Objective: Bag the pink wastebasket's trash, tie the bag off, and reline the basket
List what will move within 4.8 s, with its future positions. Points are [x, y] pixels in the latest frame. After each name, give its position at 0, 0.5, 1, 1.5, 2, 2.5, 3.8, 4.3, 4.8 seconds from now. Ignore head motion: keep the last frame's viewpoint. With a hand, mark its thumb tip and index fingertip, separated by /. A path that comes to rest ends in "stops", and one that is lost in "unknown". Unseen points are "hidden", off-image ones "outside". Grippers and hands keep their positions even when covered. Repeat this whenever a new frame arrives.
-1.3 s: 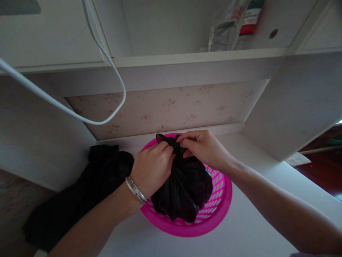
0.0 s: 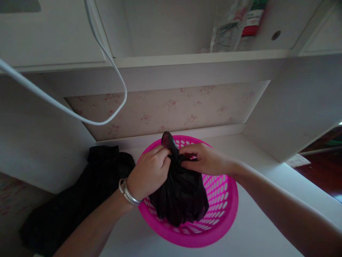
black bag containing trash: [179, 190] [181, 190] [179, 188] [177, 189] [179, 192] [178, 191] [181, 187] [187, 197] [192, 201]
left hand: [168, 156]/[174, 159] [174, 160]/[177, 152] [166, 157]/[175, 152] [159, 158]/[172, 158] [171, 158]/[177, 158] [167, 156]/[170, 149] unknown
right hand: [183, 163]/[177, 163] [184, 149]/[181, 153] [191, 148]/[188, 153] [189, 156]/[192, 160] [184, 175]/[182, 174] [186, 160]/[184, 157] [301, 136]/[318, 116] [236, 191]/[224, 187] [238, 214]/[241, 221]

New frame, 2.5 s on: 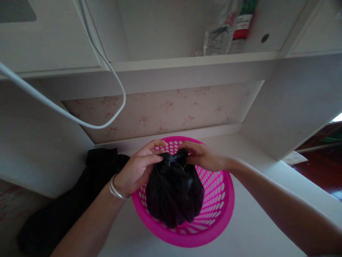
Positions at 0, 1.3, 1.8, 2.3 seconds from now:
black bag containing trash: [175, 191] [178, 187] [183, 197] [190, 201]
right hand: [183, 160]/[181, 158] [288, 134]/[302, 114] [230, 189]/[219, 185] [234, 212]/[238, 218]

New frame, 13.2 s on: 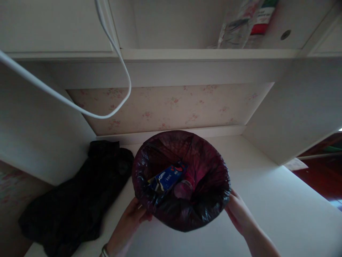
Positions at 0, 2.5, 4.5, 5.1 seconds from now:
black bag containing trash: [181, 182] [179, 197] [172, 177] [175, 170]
left hand: [150, 205]/[150, 198] [91, 169]/[95, 156] unknown
right hand: [215, 185]/[213, 184] [280, 184]/[257, 153] [210, 140]/[205, 139] [227, 146]/[214, 131]

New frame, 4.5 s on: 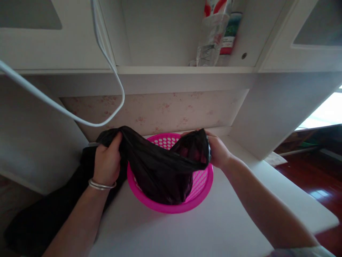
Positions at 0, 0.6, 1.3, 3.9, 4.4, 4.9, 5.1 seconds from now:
pink plastic wastebasket: [170, 173] [170, 173] [170, 173] [166, 152] [165, 140] stops
black bag containing trash: [163, 171] [166, 165] [166, 170] hidden [177, 201] [171, 190] [166, 187]
right hand: [193, 138]/[190, 137] [207, 142]/[197, 131] [197, 149]/[194, 139] unknown

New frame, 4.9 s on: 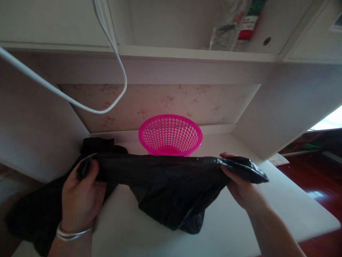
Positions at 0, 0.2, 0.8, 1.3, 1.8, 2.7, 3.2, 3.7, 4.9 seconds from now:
black bag containing trash: [174, 187] [169, 184] [165, 190] [163, 192] [164, 193] [166, 190] [166, 193] [166, 194] [176, 218]
left hand: [100, 157]/[97, 152] [99, 152]/[92, 146] [89, 180]/[87, 162] [82, 163]/[88, 164] [96, 191]/[112, 177] unknown
right hand: [222, 167]/[224, 155] [238, 159]/[242, 145] [229, 178]/[219, 154] [234, 139]/[230, 143] [232, 176]/[214, 165] [258, 159]/[234, 141] [244, 169]/[212, 130] [249, 178]/[224, 143] [211, 197]/[201, 193]

